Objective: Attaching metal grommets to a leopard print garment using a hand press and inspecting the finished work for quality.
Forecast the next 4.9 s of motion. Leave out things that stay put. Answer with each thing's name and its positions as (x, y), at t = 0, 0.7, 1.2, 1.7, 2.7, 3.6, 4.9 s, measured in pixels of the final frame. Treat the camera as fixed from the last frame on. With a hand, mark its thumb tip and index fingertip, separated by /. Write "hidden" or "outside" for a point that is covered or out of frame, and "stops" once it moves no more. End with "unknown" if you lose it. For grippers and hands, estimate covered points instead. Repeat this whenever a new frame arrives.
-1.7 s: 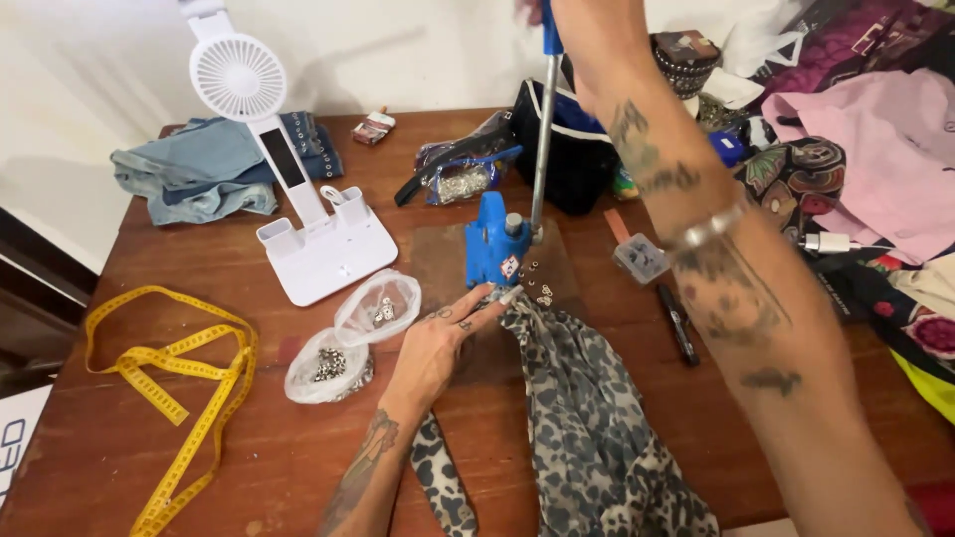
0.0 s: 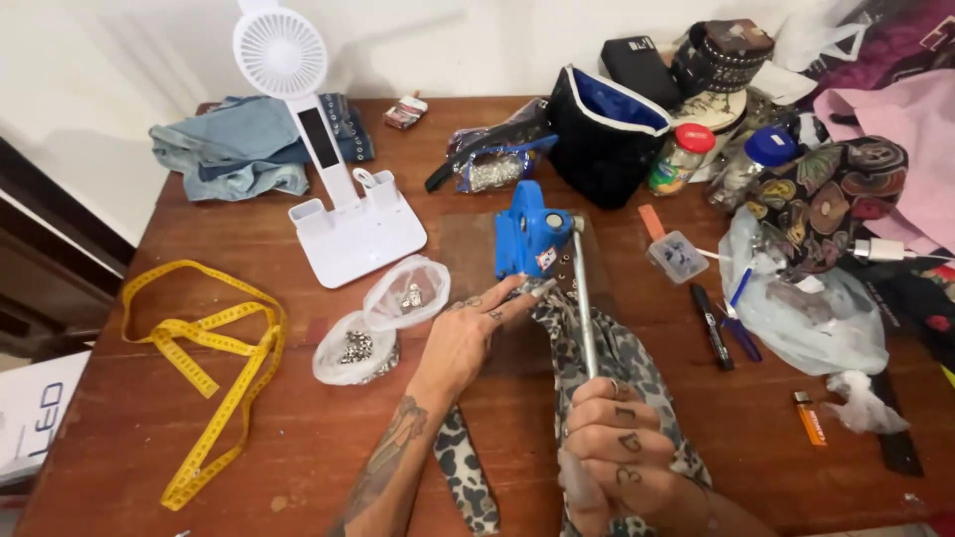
leopard print garment: (619, 395) (622, 432) (627, 436) (634, 446) (619, 404) (623, 421) (622, 508)
hand press lever with blue grip: (586, 336) (609, 108) (600, 84) (609, 98) (588, 329) (585, 125) (585, 125)
left hand: (485, 329)/(536, 298) (478, 328)/(540, 293) (485, 325)/(534, 299) (501, 319)/(537, 300) (482, 326)/(533, 300) (485, 301)/(495, 270) (524, 415)/(519, 404)
right hand: (559, 449)/(584, 478) outside outside outside (563, 428)/(592, 462) (581, 236)/(582, 234) (563, 439)/(587, 417)

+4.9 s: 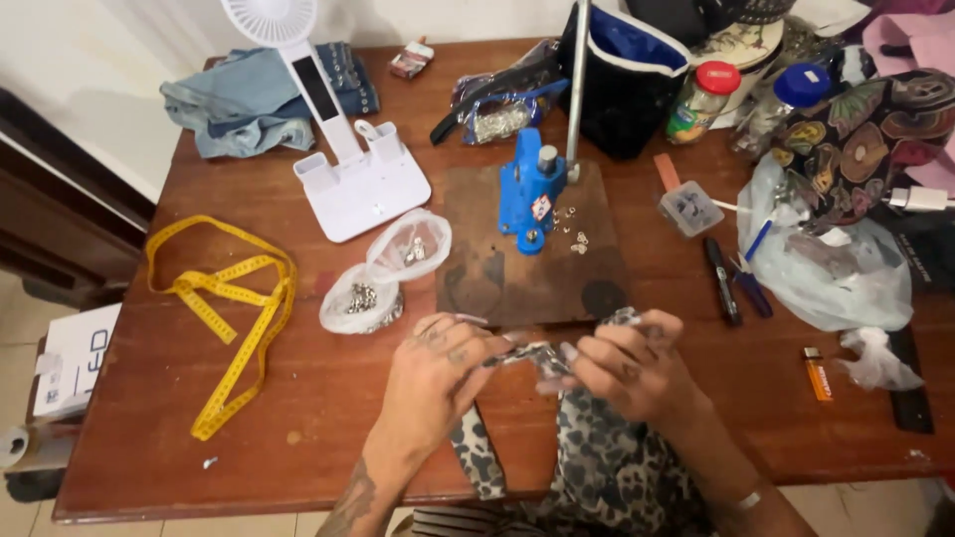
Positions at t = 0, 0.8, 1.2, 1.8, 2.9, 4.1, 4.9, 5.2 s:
leopard print garment: (604, 447) (602, 451) (607, 448) (614, 438) (558, 451) (534, 325) (536, 394) (536, 386)
left hand: (512, 359)/(508, 349) (505, 402)/(502, 400) (532, 380)/(524, 379) (494, 343)/(510, 342) (271, 371)/(279, 344) (348, 105)/(320, 117) (496, 456)/(491, 440) (515, 465)/(482, 434)
right hand: (554, 384)/(577, 363) (621, 403)/(621, 417) (575, 379)/(574, 365) (580, 331)/(563, 332) (744, 360)/(745, 341) (757, 112)/(760, 85) (577, 472)/(586, 469) (563, 477)/(573, 458)

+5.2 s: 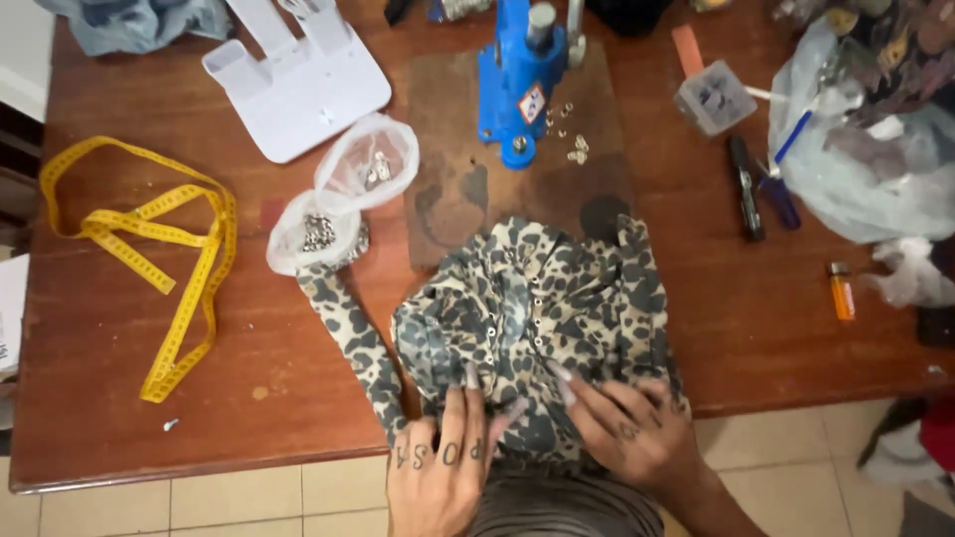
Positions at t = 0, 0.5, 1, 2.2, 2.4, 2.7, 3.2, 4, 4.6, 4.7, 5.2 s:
leopard print garment: (530, 331) (527, 340) (529, 342) (521, 344) (521, 341) (518, 341) (553, 382) (570, 386) (588, 349) (592, 347) (593, 342)
left hand: (509, 420)/(471, 390) (491, 390)/(496, 316) (509, 396)/(493, 336) (487, 445)/(484, 420) (497, 438)/(482, 422) (467, 439)/(464, 427) (410, 273)/(416, 288) (499, 362)/(504, 358) (473, 336)/(478, 339) stops
right hand: (562, 424)/(572, 405) (565, 383)/(555, 314) (572, 405)/(572, 362) (565, 448)/(557, 419) (565, 446)/(557, 422) (590, 427)/(577, 407) (743, 232)/(739, 203) (574, 353)/(563, 345) (594, 111)/(607, 96) (564, 113)/(580, 93) (566, 116)/(572, 104)

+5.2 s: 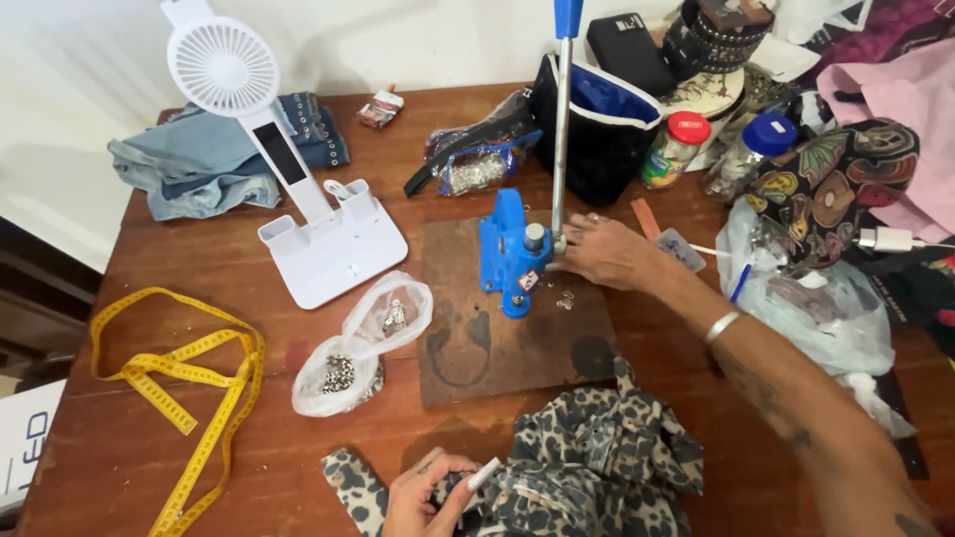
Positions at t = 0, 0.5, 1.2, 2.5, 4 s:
leopard print garment: (589, 474) (580, 474) (574, 474) outside (579, 456)
left hand: (475, 468)/(478, 472) (476, 468)/(484, 471) (481, 467)/(489, 470) (497, 452)/(493, 450) (496, 307)/(499, 317)
right hand: (551, 266)/(556, 255) (525, 297)/(543, 291) (517, 298)/(522, 292) (586, 425)/(578, 451) (536, 302)/(536, 302)

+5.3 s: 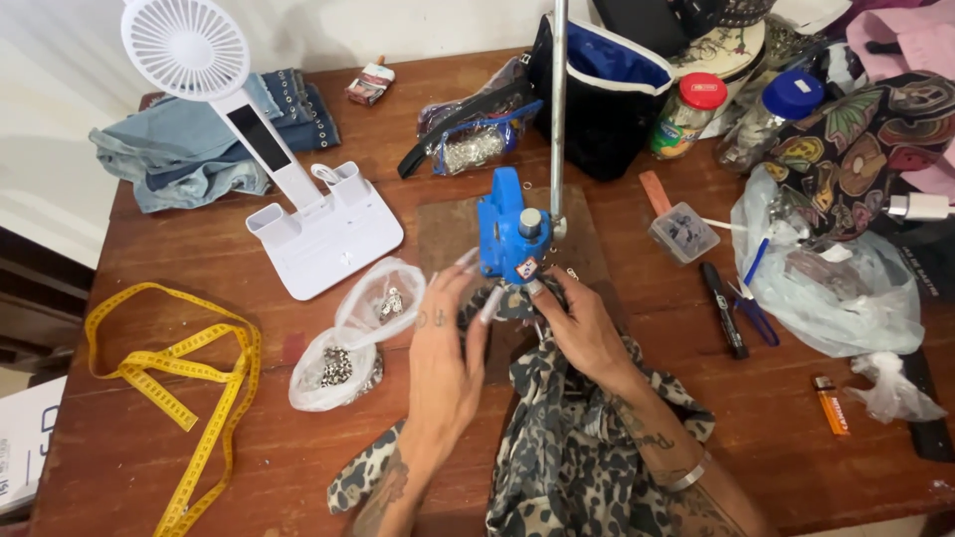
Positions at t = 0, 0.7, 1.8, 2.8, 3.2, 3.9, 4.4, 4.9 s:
left hand: (479, 313)/(474, 275) (501, 328)/(533, 289) (496, 329)/(528, 297) stops
right hand: (527, 284)/(525, 298) (527, 283)/(523, 296) (579, 273)/(617, 260) (577, 236)/(612, 221) (573, 260)/(617, 234) (596, 274)/(621, 282) (612, 270)/(616, 275) (544, 293)/(550, 294)

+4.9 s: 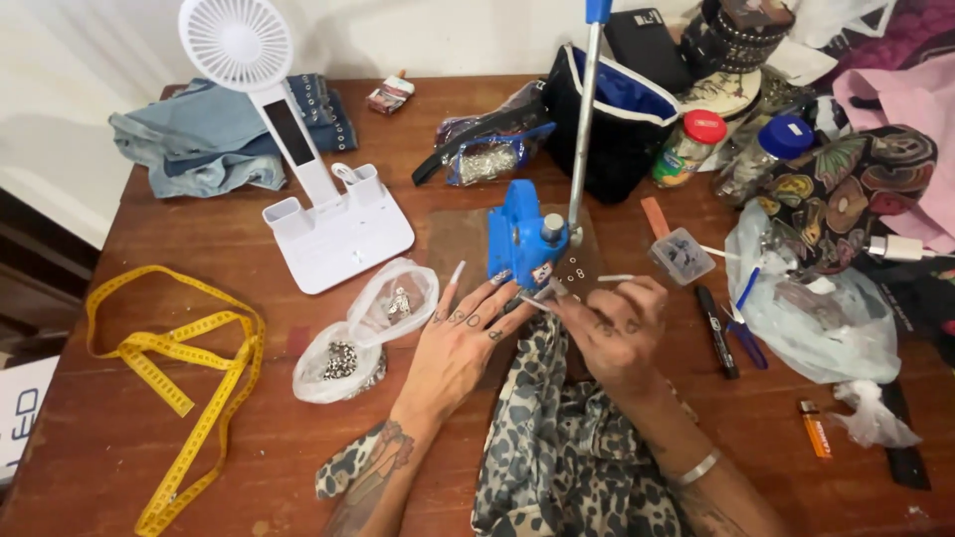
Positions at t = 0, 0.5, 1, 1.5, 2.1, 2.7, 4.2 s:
right hand: (551, 299)/(558, 300) (526, 287)/(535, 291) (530, 298)/(532, 292) (525, 300)/(533, 280) (526, 292)/(534, 288) (537, 316)/(547, 280) (519, 296)/(527, 276)

